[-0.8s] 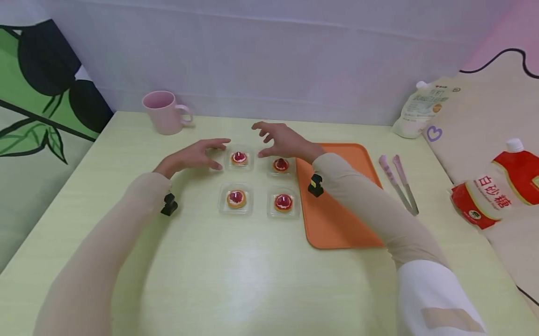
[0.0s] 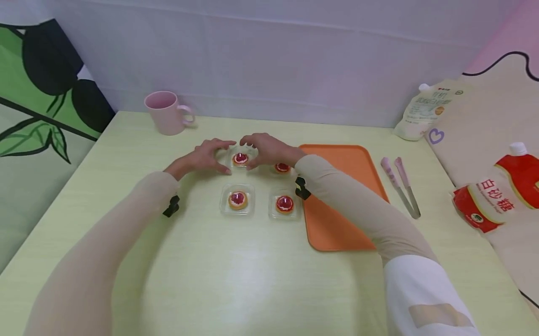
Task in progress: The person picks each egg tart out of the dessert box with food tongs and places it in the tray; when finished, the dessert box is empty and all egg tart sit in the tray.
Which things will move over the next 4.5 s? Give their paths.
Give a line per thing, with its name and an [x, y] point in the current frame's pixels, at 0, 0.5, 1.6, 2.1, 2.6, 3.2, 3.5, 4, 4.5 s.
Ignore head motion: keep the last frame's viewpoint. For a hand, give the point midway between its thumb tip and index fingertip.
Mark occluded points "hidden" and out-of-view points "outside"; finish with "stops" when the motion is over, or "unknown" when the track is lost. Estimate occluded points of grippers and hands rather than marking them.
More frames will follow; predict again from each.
clear plastic dome lid: [241, 158] [241, 158] [241, 157] [242, 153] [243, 151] [250, 146] [258, 142] [268, 137] [275, 134]
left hand: [226, 158] [231, 157] [230, 157] [229, 157] [230, 156] [230, 157] [230, 156] [230, 156] [228, 134]
right hand: [236, 156] [234, 158] [231, 157] [232, 155] [232, 151] [247, 146] [254, 142] [265, 137] [272, 134]

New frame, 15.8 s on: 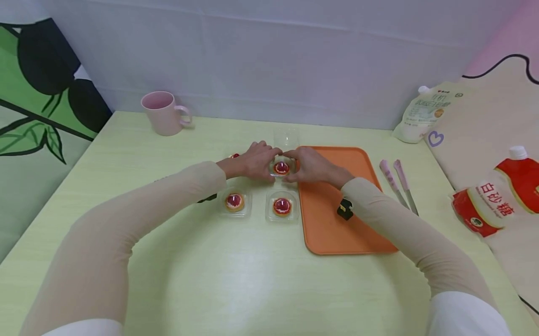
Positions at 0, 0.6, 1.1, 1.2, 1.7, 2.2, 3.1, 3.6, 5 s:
clear plastic dome lid: [282, 167] [281, 167] [281, 166] [281, 166] [282, 162] [285, 156] [291, 149] [286, 135] [246, 116]
left hand: [271, 168] [270, 167] [270, 167] [270, 167] [270, 167] [269, 163] [271, 164] [275, 131] [229, 105]
right hand: [274, 168] [274, 170] [274, 167] [274, 167] [275, 165] [283, 156] [291, 149] [285, 133] [247, 112]

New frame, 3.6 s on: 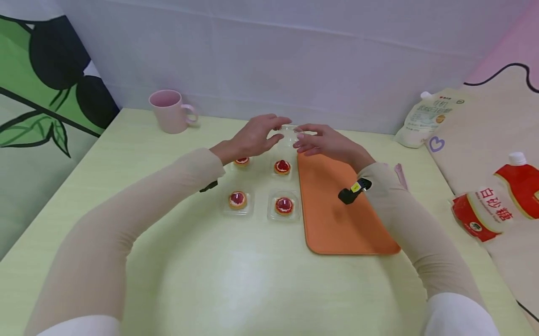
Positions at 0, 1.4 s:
clear plastic dome lid: [289, 136] [250, 116]
left hand: [279, 131] [234, 105]
right hand: [289, 134] [252, 112]

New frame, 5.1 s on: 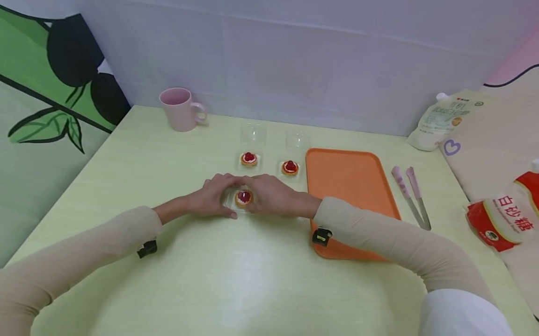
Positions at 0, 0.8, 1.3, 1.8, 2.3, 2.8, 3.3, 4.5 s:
clear plastic dome lid: [243, 197] [243, 197] [245, 192] [250, 181] [252, 168] [252, 147] [249, 144] [228, 126]
left hand: [235, 198] [235, 197] [235, 196] [235, 196] [237, 198] [232, 193] [234, 142] [209, 120]
right hand: [234, 195] [236, 198] [234, 195] [244, 182] [250, 170] [246, 141] [245, 134] [231, 117]

